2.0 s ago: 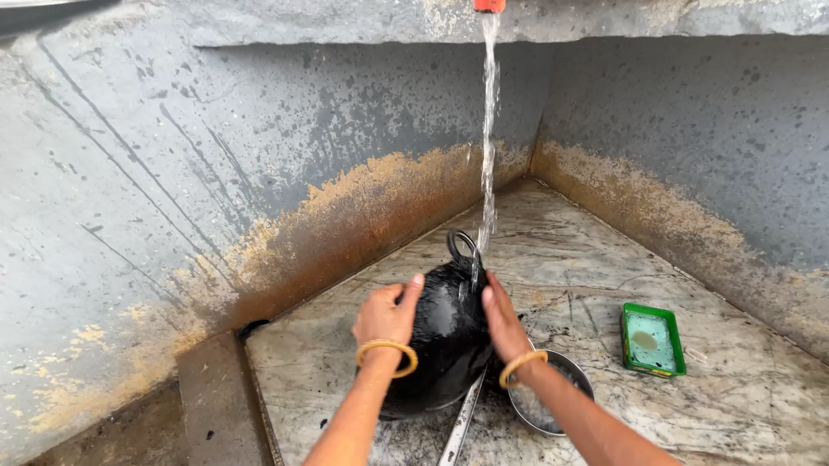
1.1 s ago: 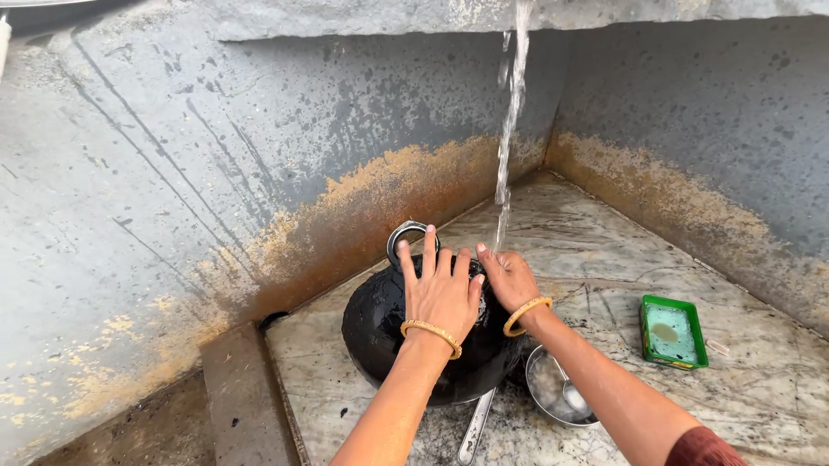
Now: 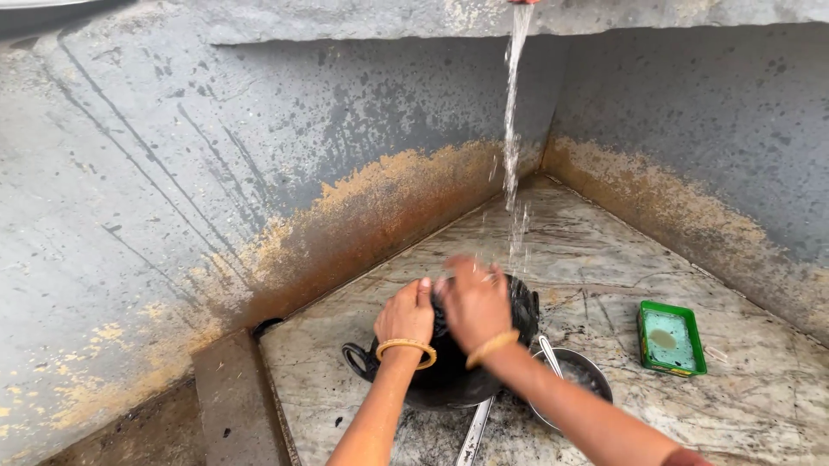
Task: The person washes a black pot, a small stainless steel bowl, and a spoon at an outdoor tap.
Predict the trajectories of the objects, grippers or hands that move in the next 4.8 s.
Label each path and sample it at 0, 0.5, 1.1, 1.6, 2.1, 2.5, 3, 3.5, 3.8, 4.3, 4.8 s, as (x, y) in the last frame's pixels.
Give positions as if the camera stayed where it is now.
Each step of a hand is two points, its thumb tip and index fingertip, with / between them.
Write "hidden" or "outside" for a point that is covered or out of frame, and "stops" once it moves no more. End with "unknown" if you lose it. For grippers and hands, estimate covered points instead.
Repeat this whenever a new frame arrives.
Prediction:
black two-handled pot: (447, 343) (445, 337) (438, 343) (443, 344) (463, 336) (433, 343) (452, 338) (448, 350) (455, 353) (447, 354) (457, 349)
left hand: (428, 279)/(423, 287) (413, 281)/(410, 305) (408, 288)/(390, 301) (439, 292)/(424, 295) (432, 312)/(422, 316) (481, 326)/(462, 324) (497, 381)/(493, 373) (470, 435)/(482, 411) (445, 445)/(473, 418) (456, 423)/(430, 395) (455, 406)/(427, 370)
right hand: (441, 286)/(451, 264) (483, 264)/(505, 255) (480, 288)/(498, 263) (443, 273)/(474, 305) (478, 285)/(510, 288) (458, 286)/(474, 311) (504, 349)/(516, 358) (493, 413)/(485, 407) (498, 382)/(493, 350) (486, 390)/(482, 354) (455, 402)/(464, 359)

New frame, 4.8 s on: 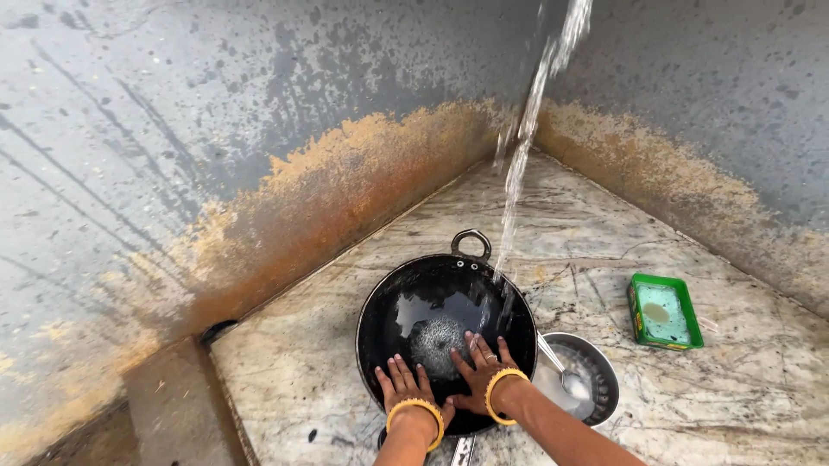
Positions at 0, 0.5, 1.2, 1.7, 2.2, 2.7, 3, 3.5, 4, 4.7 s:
black two-handled pot: (447, 340) (443, 344) (452, 350) (454, 350) (457, 351) (448, 336) (447, 338) (455, 336) (475, 351) (481, 355)
left hand: (449, 403)/(415, 365) (464, 410)/(421, 355) (453, 408)/(432, 350) (456, 413)/(436, 346) (440, 384)/(443, 342) (445, 398)/(445, 368) (409, 371)/(400, 327) (423, 402)/(406, 359) (435, 413)/(434, 368) (442, 408)/(428, 347)
right hand: (449, 400)/(455, 350) (448, 388)/(442, 342) (457, 404)/(457, 358) (455, 405)/(444, 369) (466, 458)/(459, 406) (453, 437)/(452, 406) (521, 402)/(509, 376) (442, 434)/(460, 404) (459, 451)/(453, 419) (499, 338)/(484, 343)

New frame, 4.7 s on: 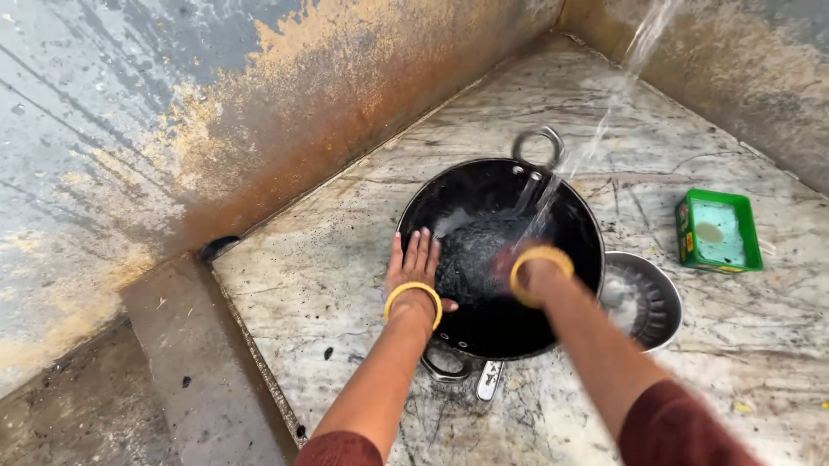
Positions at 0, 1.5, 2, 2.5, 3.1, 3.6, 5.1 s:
black two-handled pot: (499, 258) (475, 250) (481, 254) (483, 251) (484, 241) (483, 237) (492, 247)
left hand: (458, 307)/(443, 248) (506, 360)/(464, 301) (483, 375)/(434, 283) (479, 377)/(439, 279) (411, 318)/(404, 233) (429, 303)/(439, 279) (437, 336)/(430, 286)
right hand: (517, 241)/(500, 247) (511, 270)/(508, 209) (515, 235)/(506, 244) (480, 304)/(491, 317) (533, 354)/(526, 294) (479, 344)/(487, 310) (501, 246)/(494, 254)

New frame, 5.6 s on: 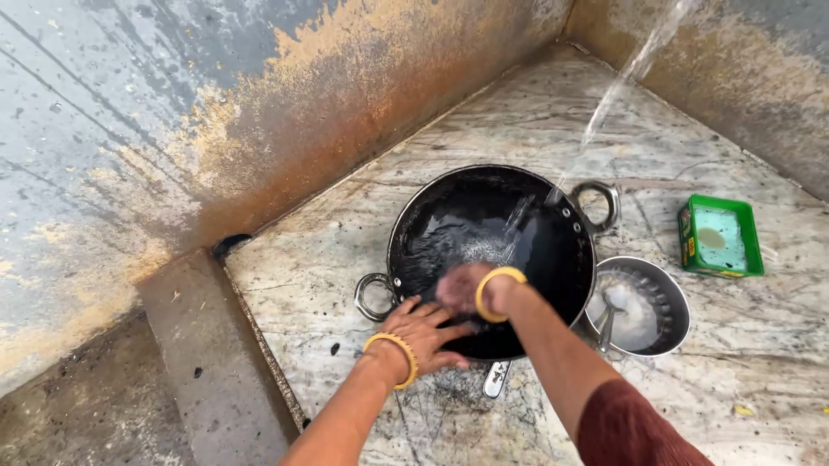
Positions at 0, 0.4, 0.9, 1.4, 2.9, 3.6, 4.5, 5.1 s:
black two-handled pot: (491, 261) (491, 267) (468, 239) (492, 248) (505, 239) (514, 297) (539, 286) (539, 286)
left hand: (468, 366)/(468, 329) (428, 340)/(419, 284) (427, 322)/(437, 299) (455, 358)/(452, 307) (474, 307)/(467, 301) (513, 245)/(503, 229) (559, 278)/(555, 288) (503, 48)/(573, 66)
right hand: (449, 276)/(443, 287) (516, 371)/(497, 333) (483, 332)/(471, 301) (474, 355)/(472, 319) (509, 283)/(501, 289) (541, 178)/(576, 201) (559, 129)/(555, 113) (528, 22)/(532, 107)

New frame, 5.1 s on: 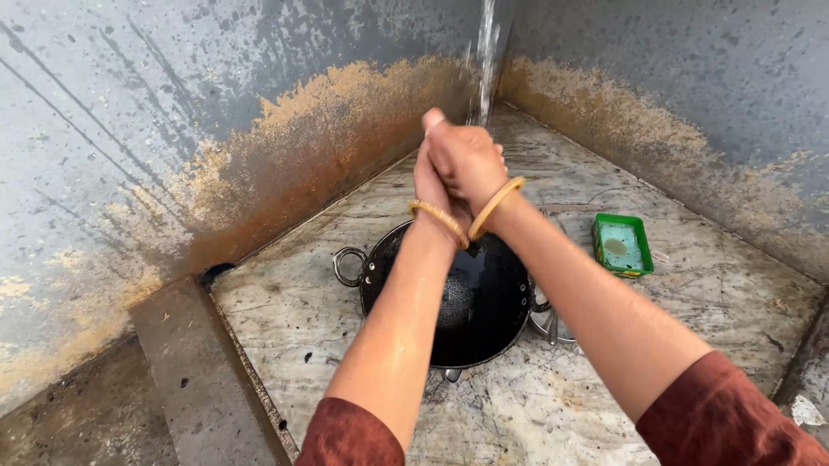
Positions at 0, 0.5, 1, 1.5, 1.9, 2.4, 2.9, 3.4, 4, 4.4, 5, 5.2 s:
black two-handled pot: (447, 293) (447, 293) (447, 293) (447, 293) (447, 293) (447, 293) (447, 293) (436, 284) (430, 221) (413, 172) (235, 111) (4, 46)
left hand: (430, 126)/(478, 137) (457, 134)/(486, 147) (460, 31)/(469, 38) outside outside outside (429, 284)/(417, 266) (420, 382)/(406, 363) (398, 257)/(368, 255) (364, 239)/(357, 267) (180, 196)/(257, 212) (12, 180)/(140, 190)
right hand: (437, 113)/(448, 167) (443, 114)/(470, 143) outside outside outside outside (460, 279)/(454, 249) (463, 373)/(460, 335) (436, 210)/(437, 209) (456, 138)/(448, 138) (396, 30)/(366, 40) outside

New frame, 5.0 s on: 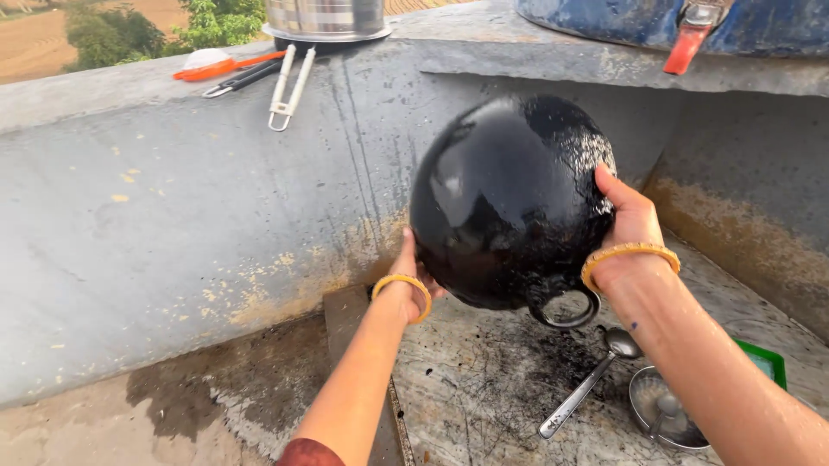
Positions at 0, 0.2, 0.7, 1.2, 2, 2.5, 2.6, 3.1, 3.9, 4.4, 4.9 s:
black two-handled pot: (512, 202) (452, 167) (193, 144) (22, 111) (55, 115) (56, 108) (52, 104) (15, 97) hidden hidden hidden
left hand: (407, 230)/(442, 253) (344, 202)/(389, 221) (64, 214)/(141, 220) outside outside (54, 120)/outside (75, 129)/outside (191, 168)/(118, 83) (660, 346)/(665, 256) (708, 440)/(713, 369) outside/(684, 434)
right hand: (601, 166)/(576, 167) (556, 123)/(531, 126) (320, 85)/(299, 93) (104, 125)/(181, 76) (115, 129)/(182, 85) (139, 126)/(161, 83) (129, 134)/(150, 81) (177, 146)/(188, 71) (671, 308)/(689, 246) (709, 394)/(720, 346) outside/(697, 433)

